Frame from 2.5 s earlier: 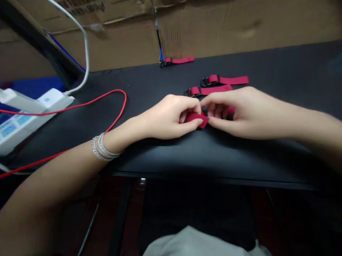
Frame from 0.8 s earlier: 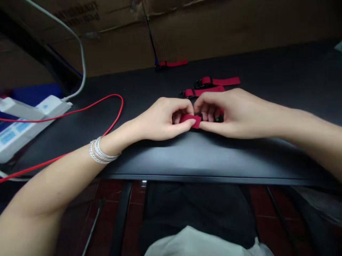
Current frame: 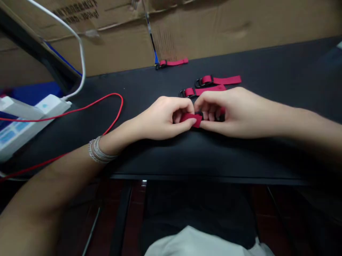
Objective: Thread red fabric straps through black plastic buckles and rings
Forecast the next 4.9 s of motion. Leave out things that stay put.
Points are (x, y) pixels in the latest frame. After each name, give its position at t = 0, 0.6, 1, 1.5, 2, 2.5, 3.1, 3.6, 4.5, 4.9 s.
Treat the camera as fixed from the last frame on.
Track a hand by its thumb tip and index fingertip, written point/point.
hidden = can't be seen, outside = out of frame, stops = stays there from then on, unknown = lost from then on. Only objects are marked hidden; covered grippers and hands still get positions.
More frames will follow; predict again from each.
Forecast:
red fabric strap with black buckle: (194, 119) (195, 120) (195, 120) (194, 119) (194, 119) (194, 118) (195, 116) (194, 108) stops
left hand: (194, 122)/(190, 124) (195, 123)/(190, 124) (195, 123)/(191, 125) (195, 123)/(190, 123) (196, 122)/(190, 124) (195, 121)/(190, 123) (198, 117)/(191, 120) (203, 102)/(189, 107) (202, 112)/(190, 109) (198, 111)/(189, 103)
right hand: (198, 124)/(197, 119) (199, 124)/(197, 118) (199, 124)/(197, 119) (196, 126)/(195, 120) (196, 127)/(195, 119) (197, 126)/(195, 119) (200, 124)/(202, 118) (195, 124)/(190, 111) (197, 120)/(188, 110) (196, 119)/(183, 83)

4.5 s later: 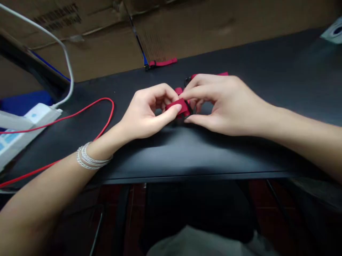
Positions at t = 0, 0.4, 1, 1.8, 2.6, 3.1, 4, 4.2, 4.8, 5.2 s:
red fabric strap with black buckle: (181, 108) (181, 109) (178, 114) (179, 116) (179, 119) (176, 118) (176, 120) (176, 120) (177, 119) (177, 116)
left hand: (189, 112)/(177, 109) (185, 110)/(176, 104) (180, 114)/(178, 112) (181, 120)/(183, 116) (186, 124)/(186, 122) (180, 119)/(183, 121) (180, 121)/(183, 121) (181, 121)/(184, 122) (182, 120)/(185, 121) (181, 118)/(184, 114)
right hand: (186, 119)/(177, 110) (185, 119)/(168, 84) (184, 119)/(170, 102) (187, 120)/(174, 113) (189, 120)/(174, 112) (187, 121)/(172, 111) (190, 119)/(173, 115) (192, 120)/(173, 116) (191, 121)/(176, 121) (192, 119)/(177, 119)

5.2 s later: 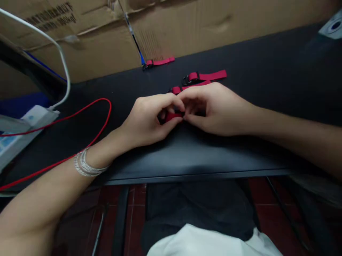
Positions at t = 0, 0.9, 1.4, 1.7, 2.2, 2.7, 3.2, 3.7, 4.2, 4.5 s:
left hand: (179, 118)/(182, 114) (178, 116)/(181, 113) (178, 117)/(180, 115) (177, 117)/(180, 116) (178, 116)/(179, 113) (180, 117)/(181, 112) (184, 120)/(182, 107) (186, 122)/(181, 111) (182, 122)/(180, 112) (182, 122)/(181, 113)
right hand: (189, 119)/(174, 119) (187, 116)/(174, 111) (183, 116)/(174, 112) (184, 117)/(174, 112) (188, 114)/(185, 111) (186, 113)/(181, 115) (184, 109)/(182, 113) (184, 111)/(183, 115) stops

